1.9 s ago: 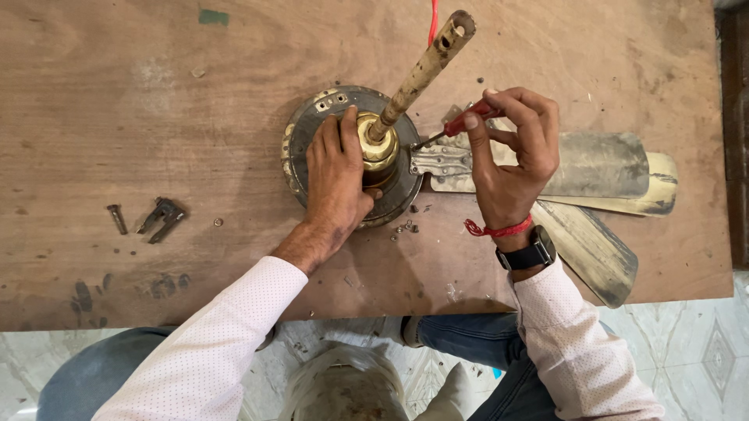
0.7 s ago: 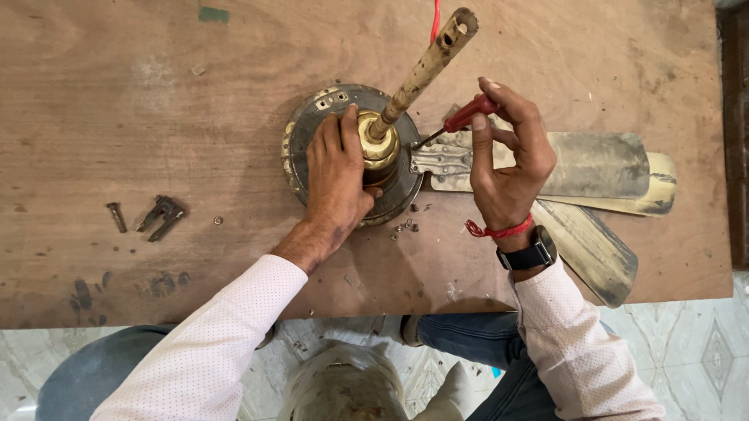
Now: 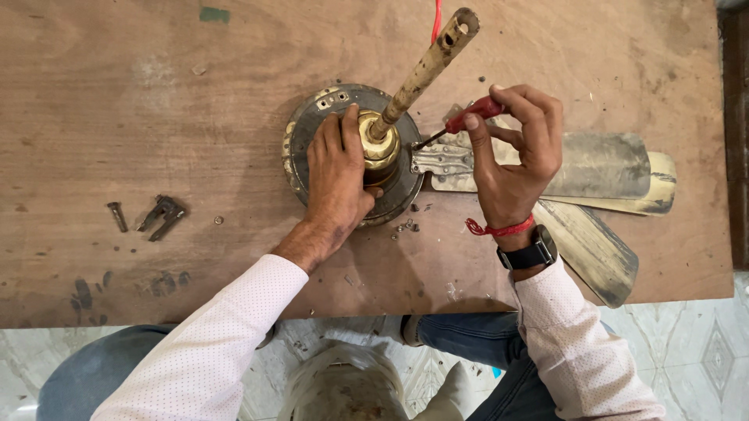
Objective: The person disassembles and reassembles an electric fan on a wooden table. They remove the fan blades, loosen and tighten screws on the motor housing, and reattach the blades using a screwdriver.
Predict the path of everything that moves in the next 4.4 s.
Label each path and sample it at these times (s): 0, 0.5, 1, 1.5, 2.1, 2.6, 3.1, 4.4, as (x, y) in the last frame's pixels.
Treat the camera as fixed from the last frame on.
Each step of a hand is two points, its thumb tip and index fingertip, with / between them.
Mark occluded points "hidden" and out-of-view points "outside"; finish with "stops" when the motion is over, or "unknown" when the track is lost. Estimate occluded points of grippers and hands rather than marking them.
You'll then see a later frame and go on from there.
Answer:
red-handled screwdriver: (459, 123) (459, 124) (458, 124) (458, 123) (461, 124) (464, 124) (503, 128) (444, 157)
right hand: (471, 113)/(494, 87) (474, 111)/(490, 89) (473, 112)/(491, 90) (473, 113)/(490, 88) (483, 112)/(497, 88) (490, 115)/(507, 88) (528, 113)/(531, 83) (425, 152)/(423, 141)

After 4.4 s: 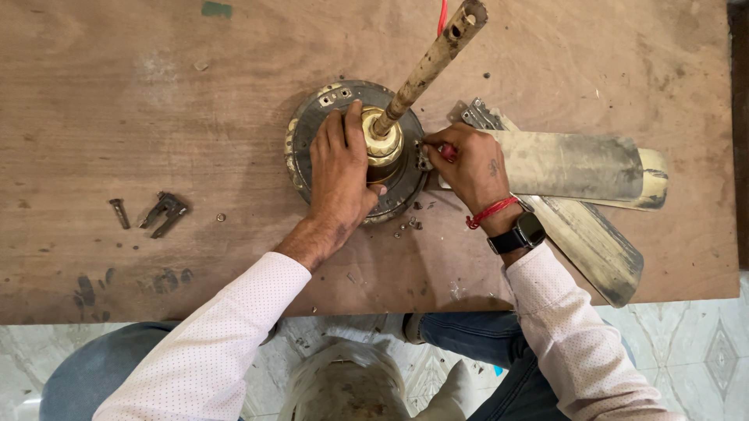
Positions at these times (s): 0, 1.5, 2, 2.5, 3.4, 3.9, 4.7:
red-handled screwdriver: (448, 153) (436, 216) (468, 237) (464, 240) (450, 180) (505, 158) (454, 190)
dusty cream fan blade: (540, 164) (532, 162) (532, 162) (532, 162) (536, 165) (575, 162) (588, 168)
left hand: (382, 191)/(355, 104) (381, 188)/(353, 102) (381, 188)/(354, 100) (381, 188)/(353, 101) (379, 189)/(354, 101) (381, 190)/(354, 101) (394, 121)/(400, 102)
right hand: (429, 149)/(427, 137) (412, 234)/(401, 221) (417, 242)/(412, 232) (411, 240)/(405, 233) (425, 183)/(429, 137) (497, 164)/(496, 137) (434, 199)/(437, 168)

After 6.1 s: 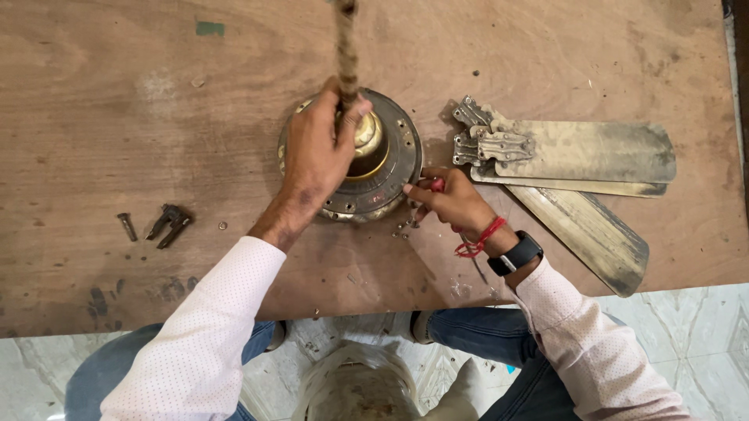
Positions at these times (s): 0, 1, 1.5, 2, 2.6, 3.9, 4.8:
red-handled screwdriver: (451, 210) (403, 241) (389, 249) (389, 253) (422, 255) stops
ceiling fan motor with downrod: (355, 150) (284, 115) (197, 121) (202, 124) (201, 124) (213, 124) (227, 130)
left hand: (367, 100)/(355, 94) (156, 61)/(186, 72) (107, 98)/(134, 103) (120, 103)/(138, 107) (121, 105)/(131, 108) (109, 82)/(134, 91) (125, 65)/(155, 79)
right hand: (405, 189)/(406, 188) (368, 251)/(340, 214) (362, 258)/(336, 239) (359, 260)/(337, 244) (370, 268)/(347, 255) (377, 273)/(349, 259) (377, 271)/(352, 256)

